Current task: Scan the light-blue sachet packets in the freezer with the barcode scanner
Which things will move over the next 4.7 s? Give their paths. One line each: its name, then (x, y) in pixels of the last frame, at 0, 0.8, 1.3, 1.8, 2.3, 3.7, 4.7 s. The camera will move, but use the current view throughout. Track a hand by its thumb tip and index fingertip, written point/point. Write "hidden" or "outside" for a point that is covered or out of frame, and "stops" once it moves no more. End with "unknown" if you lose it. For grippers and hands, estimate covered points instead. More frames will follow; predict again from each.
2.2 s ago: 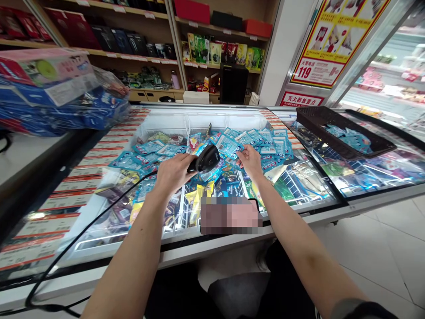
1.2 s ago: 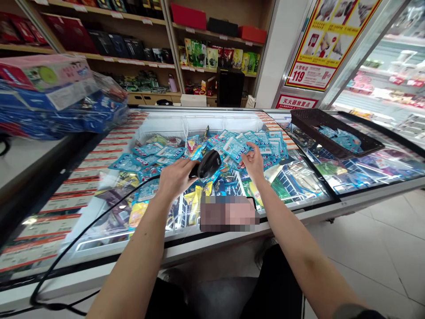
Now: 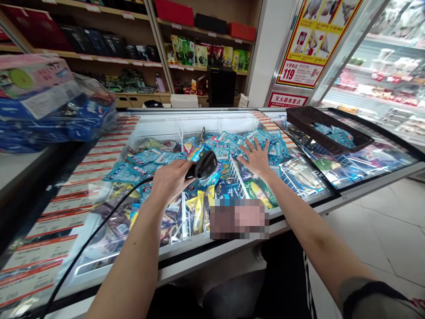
black corded barcode scanner: (203, 166) (193, 163) (183, 160) (149, 150) (145, 159) (200, 152) (216, 149)
left hand: (193, 176)/(194, 166) (184, 174)/(184, 164) (177, 172)/(174, 163) (151, 166)/(140, 157) (147, 171)/(134, 166) (195, 163)/(191, 156) (212, 159)/(208, 151)
right hand: (238, 157)/(240, 147) (226, 163)/(222, 157) (208, 178)/(200, 168) (202, 176)/(200, 163) (171, 179)/(168, 160) (237, 156)/(233, 150) (222, 176)/(231, 164)

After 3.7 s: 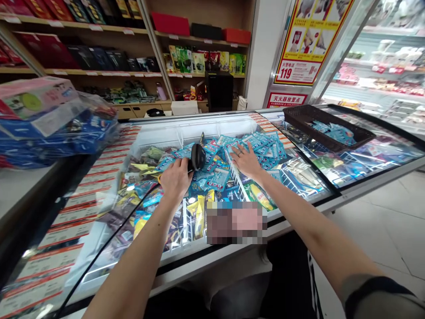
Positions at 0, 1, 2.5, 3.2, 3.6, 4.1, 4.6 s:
black corded barcode scanner: (197, 159) (211, 155) (216, 160) (220, 160) (212, 157) (210, 158) (209, 160)
light-blue sachet packet: hidden hidden (238, 151) (237, 152) (252, 148) (254, 142) (254, 142)
left hand: (192, 170)/(188, 163) (208, 166)/(204, 158) (212, 170)/(209, 162) (215, 172)/(212, 163) (209, 168)/(204, 162) (206, 169)/(201, 163) (205, 171)/(201, 162)
right hand: (233, 161)/(229, 155) (219, 182)/(228, 169) (244, 150)/(243, 147) (242, 153)/(242, 151) (260, 147)/(261, 143) (250, 152)/(253, 146) (245, 162)/(246, 155)

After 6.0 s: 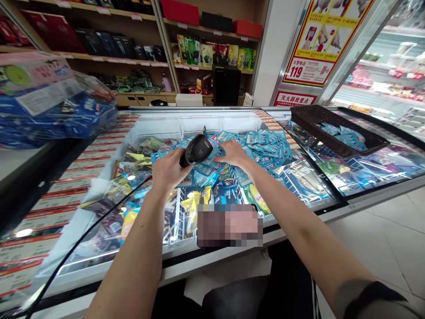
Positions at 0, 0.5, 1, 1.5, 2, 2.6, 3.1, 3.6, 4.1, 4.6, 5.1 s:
black corded barcode scanner: (197, 151) (203, 153) (207, 156) (209, 158) (211, 157) (209, 158) (205, 155) (198, 151) (201, 152) (205, 155) (209, 158)
light-blue sachet packet: (218, 147) (230, 144) (236, 143) (236, 143) (236, 142) (251, 137) (251, 139) hidden hidden hidden hidden
light-blue sachet packet: hidden hidden hidden hidden hidden hidden hidden hidden (224, 155) (229, 144) (235, 143)
left hand: (192, 164)/(187, 154) (196, 166)/(192, 157) (199, 168)/(196, 159) (201, 169)/(200, 159) (202, 168)/(201, 157) (201, 167)/(200, 157) (198, 166)/(196, 157) (193, 164)/(188, 155) (195, 164)/(190, 156) (197, 165)/(195, 156) (200, 168)/(200, 159)
right hand: (213, 161)/(217, 147) (240, 146)/(240, 145) (246, 146)/(246, 145) (247, 146)/(247, 145) (247, 146)/(247, 145) (258, 141)/(260, 136) (256, 145)/(257, 136) (219, 166)/(223, 157) (228, 156)/(231, 153) (237, 148)/(239, 147) (242, 148)/(243, 148)

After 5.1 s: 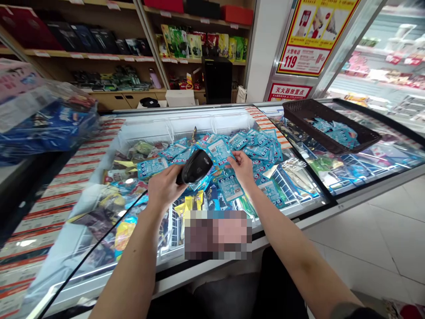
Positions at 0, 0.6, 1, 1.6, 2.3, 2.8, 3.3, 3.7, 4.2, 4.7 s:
black corded barcode scanner: (195, 167) (200, 168) (200, 168) (199, 168) (198, 169) (196, 169) (197, 169) (197, 170) (186, 168) (177, 171)
light-blue sachet packet: (220, 152) (221, 155) (222, 155) (222, 155) (240, 148) (235, 152) (232, 151) (232, 151) hidden hidden
left hand: (186, 178)/(186, 168) (191, 180)/(190, 168) (190, 180)/(189, 168) (190, 180)/(189, 168) (188, 180)/(189, 169) (187, 180)/(187, 169) (187, 180)/(186, 170) (187, 180)/(187, 170) (178, 179)/(176, 168) (167, 184)/(167, 173)
right hand: (229, 156)/(231, 154) (230, 157)/(233, 156) (232, 157)/(235, 154) (231, 157)/(234, 155) (247, 149)/(252, 143) (232, 160)/(232, 155) (224, 177)/(232, 152) (230, 165)/(237, 148) (224, 164)/(222, 156) (191, 183)/(201, 166)

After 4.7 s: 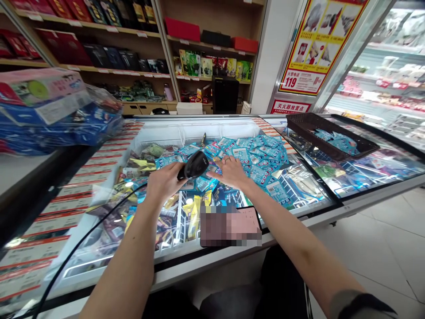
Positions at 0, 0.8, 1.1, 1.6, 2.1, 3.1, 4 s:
black corded barcode scanner: (195, 166) (202, 167) (206, 169) (202, 167) (193, 163) (176, 159) (178, 160)
light-blue sachet packet: hidden (223, 157) (223, 157) (223, 156) (240, 156) hidden hidden
left hand: (186, 176)/(185, 167) (192, 177)/(193, 168) (196, 179)/(196, 171) (193, 177)/(192, 168) (186, 174)/(183, 167) (171, 170)/(166, 163) (173, 171)/(168, 164)
right hand: (208, 175)/(215, 162) (228, 161)/(228, 151) (228, 161)/(228, 151) (229, 159)/(229, 149) (249, 150)/(253, 146) (216, 158)/(214, 150) (198, 164)/(208, 155)

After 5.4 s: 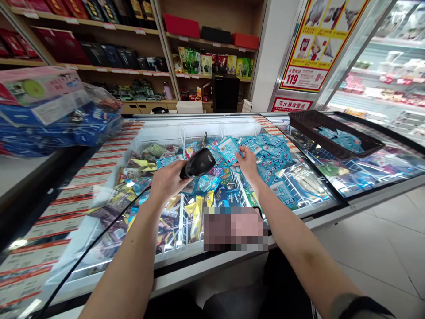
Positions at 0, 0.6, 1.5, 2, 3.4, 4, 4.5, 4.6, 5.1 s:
light-blue sachet packet: (228, 150) (242, 146) (254, 144) stops
light-blue sachet packet: hidden hidden hidden hidden (223, 163) (221, 155) (228, 146) stops
right hand: (236, 153)/(236, 148) (246, 149)/(250, 139) (233, 155)/(233, 147) (219, 166)/(226, 163) (221, 168)/(225, 161) (223, 160)/(229, 152) (237, 151)/(238, 147) stops

